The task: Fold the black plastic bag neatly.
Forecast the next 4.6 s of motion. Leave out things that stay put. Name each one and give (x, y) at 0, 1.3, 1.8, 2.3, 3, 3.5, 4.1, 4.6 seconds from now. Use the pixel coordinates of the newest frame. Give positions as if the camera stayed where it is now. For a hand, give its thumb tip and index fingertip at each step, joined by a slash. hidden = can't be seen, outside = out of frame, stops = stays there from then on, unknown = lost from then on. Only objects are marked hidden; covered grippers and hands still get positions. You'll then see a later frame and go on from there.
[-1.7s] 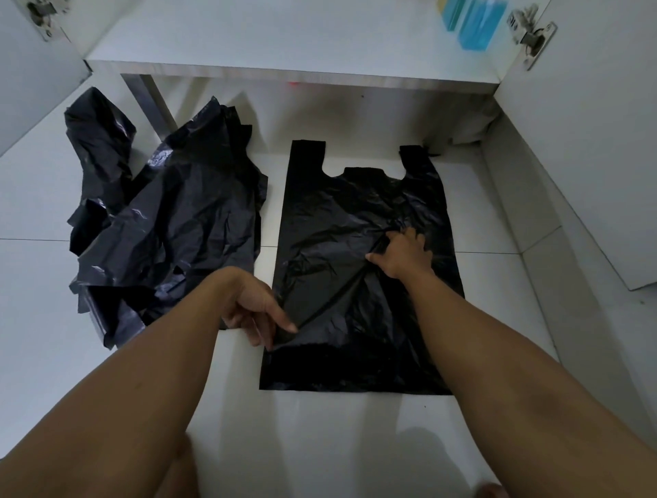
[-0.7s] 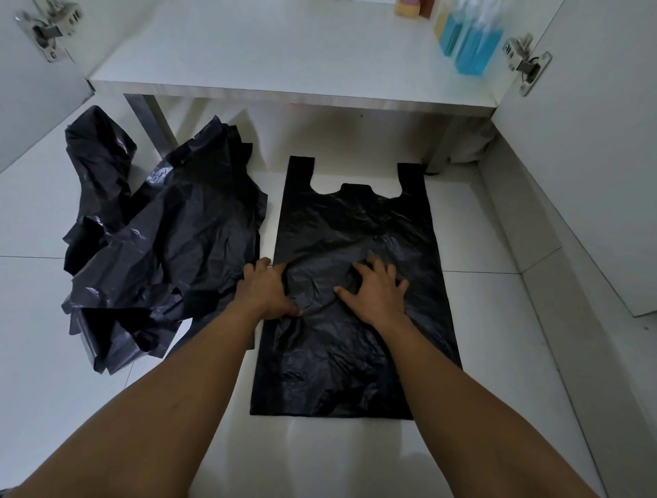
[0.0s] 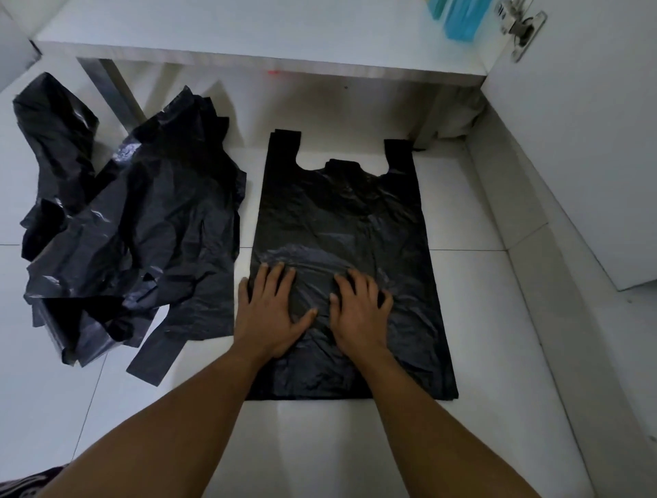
left hand: (315, 307)/(290, 270) (335, 329)/(305, 284) (340, 316)/(310, 282) (323, 228)/(305, 202) (334, 237)/(310, 207) (335, 237)/(309, 205) (161, 171)/(132, 157) (86, 138)/(95, 160)
right hand: (335, 294)/(339, 281) (369, 310)/(368, 297) (442, 283)/(440, 273) (352, 214)/(346, 206) (389, 190)/(394, 179) (358, 242)/(355, 221) (249, 194)/(248, 188) (175, 200)/(191, 179)

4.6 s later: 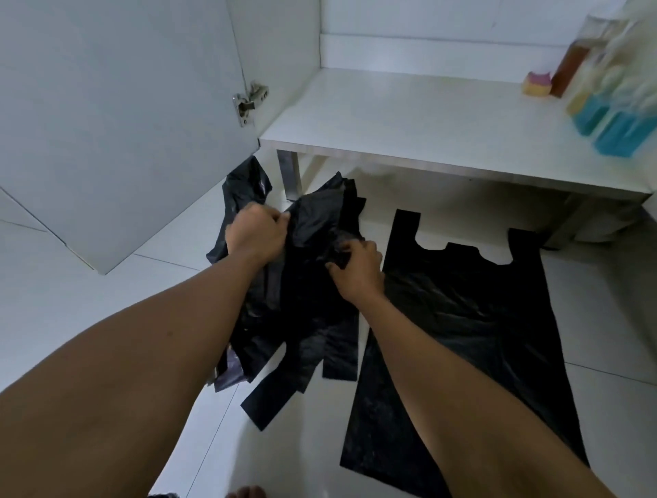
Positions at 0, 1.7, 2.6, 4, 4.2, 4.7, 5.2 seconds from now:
black plastic bag: (298, 282) (517, 307) (462, 346) (448, 371) (452, 367) (457, 369) (453, 364)
left hand: (286, 211)/(283, 225) (438, 167)/(454, 226) (410, 295)/(415, 283) (424, 342)/(404, 328) (426, 334)/(405, 328) (416, 361)/(388, 329) (452, 410)/(431, 363)
right hand: (326, 263)/(340, 247) (603, 248)/(586, 260) (549, 323)/(547, 328) (533, 366)/(563, 365) (538, 377)/(548, 378) (542, 387)/(551, 377) (506, 365)/(510, 364)

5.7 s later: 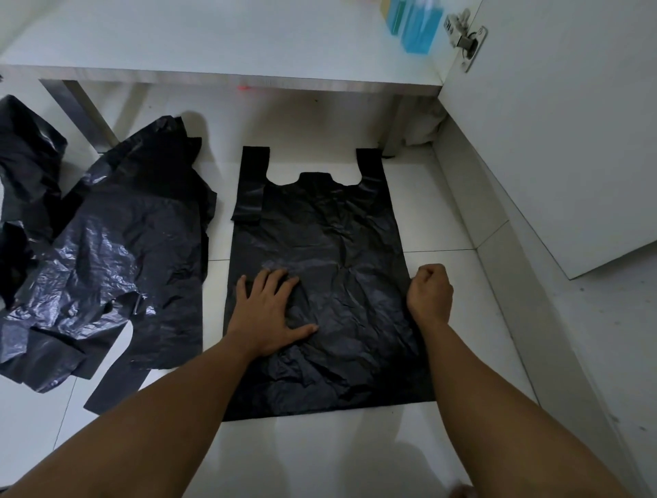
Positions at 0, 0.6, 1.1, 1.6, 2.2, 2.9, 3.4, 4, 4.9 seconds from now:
left hand: (317, 323)/(296, 276) (317, 323)/(298, 277) (317, 313)/(299, 274) (316, 246)/(305, 230) (324, 253)/(307, 229) stops
right hand: (428, 272)/(420, 276) (357, 309)/(355, 301) (390, 266)/(387, 262) (348, 255)/(345, 256) (359, 201)/(356, 196) (328, 175)/(318, 174) (278, 185)/(262, 179) (276, 175)/(271, 165) (346, 174)/(345, 171)

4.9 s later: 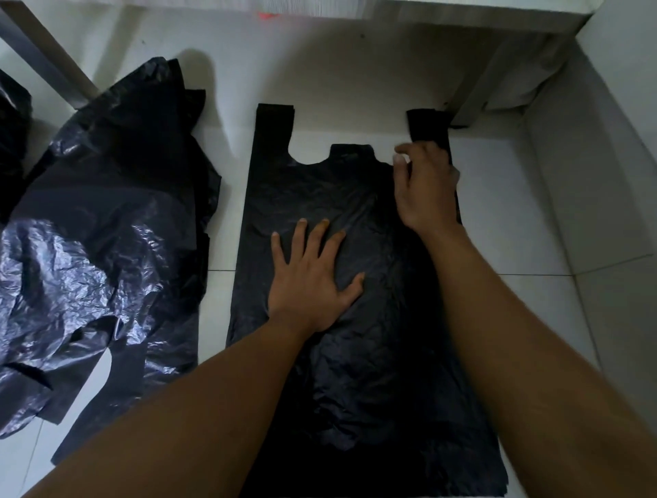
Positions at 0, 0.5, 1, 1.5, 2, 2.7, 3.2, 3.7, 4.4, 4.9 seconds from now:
black plastic bag: (108, 236) (108, 236) (108, 236) (108, 236) (136, 251) (106, 211) (233, 213) (387, 216) (352, 313) (347, 307)
left hand: (362, 271)/(340, 229) (361, 270)/(339, 232) (320, 303)/(302, 273) (286, 285)/(271, 243) (55, 237)/(20, 218) outside (80, 138)/outside (202, 8)/(258, 42) (280, 289)/(251, 245) (274, 269)/(258, 276)
right hand: (401, 158)/(398, 151) (398, 265)/(398, 263) (391, 264)/(396, 264) (390, 247)/(389, 254) (157, 265)/(167, 250) (112, 113)/(91, 104) unknown

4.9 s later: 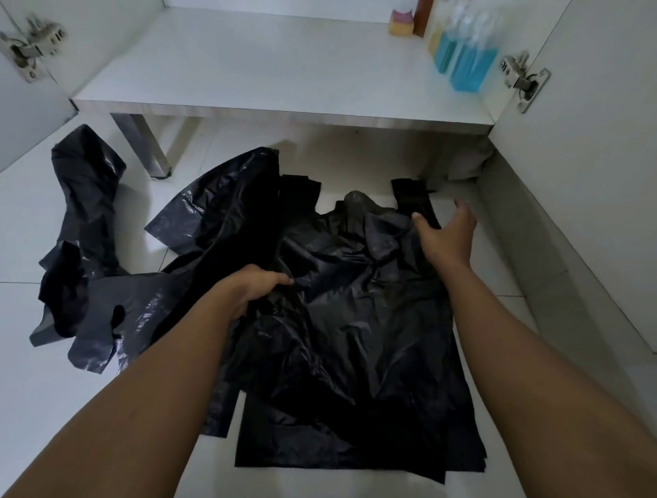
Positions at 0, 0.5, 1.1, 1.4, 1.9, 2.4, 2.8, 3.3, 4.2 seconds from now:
left hand: (296, 282)/(281, 291) (291, 296)/(276, 296) (280, 279)/(240, 254) (312, 339)/(287, 278) (337, 351)/(321, 303) (345, 380)/(330, 335) (345, 389)/(329, 340) (349, 389)/(332, 333) (375, 307)/(354, 273)
right hand: (415, 212)/(453, 200) (360, 310)/(375, 270) (342, 301)/(367, 263) (365, 291)/(396, 264) (369, 317)/(371, 308) (358, 352)/(363, 339) (353, 358)/(356, 344) (460, 354)/(467, 344) (408, 302)/(401, 297)

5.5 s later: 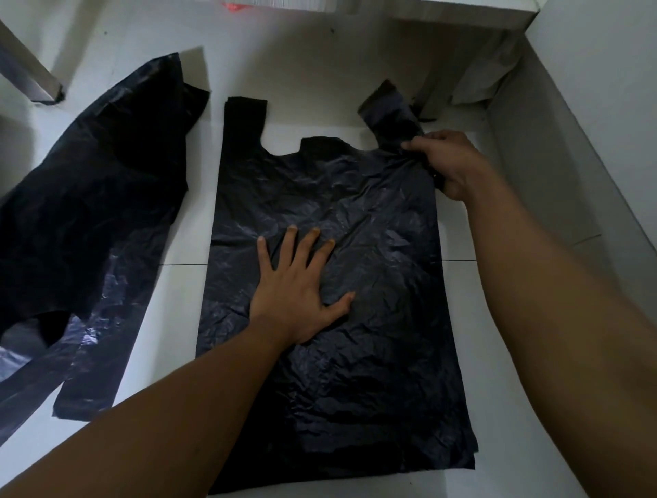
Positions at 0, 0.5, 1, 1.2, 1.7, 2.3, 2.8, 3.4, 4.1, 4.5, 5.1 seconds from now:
right hand: (400, 149)/(405, 148) (426, 105)/(444, 89) (397, 158)/(417, 167) (402, 161)/(403, 153) (386, 157)/(385, 152) (395, 155)/(396, 153) (384, 132)/(399, 140) (425, 70)/(444, 68) (389, 147)/(399, 132) (353, 224)/(356, 219) (379, 254)/(373, 243)

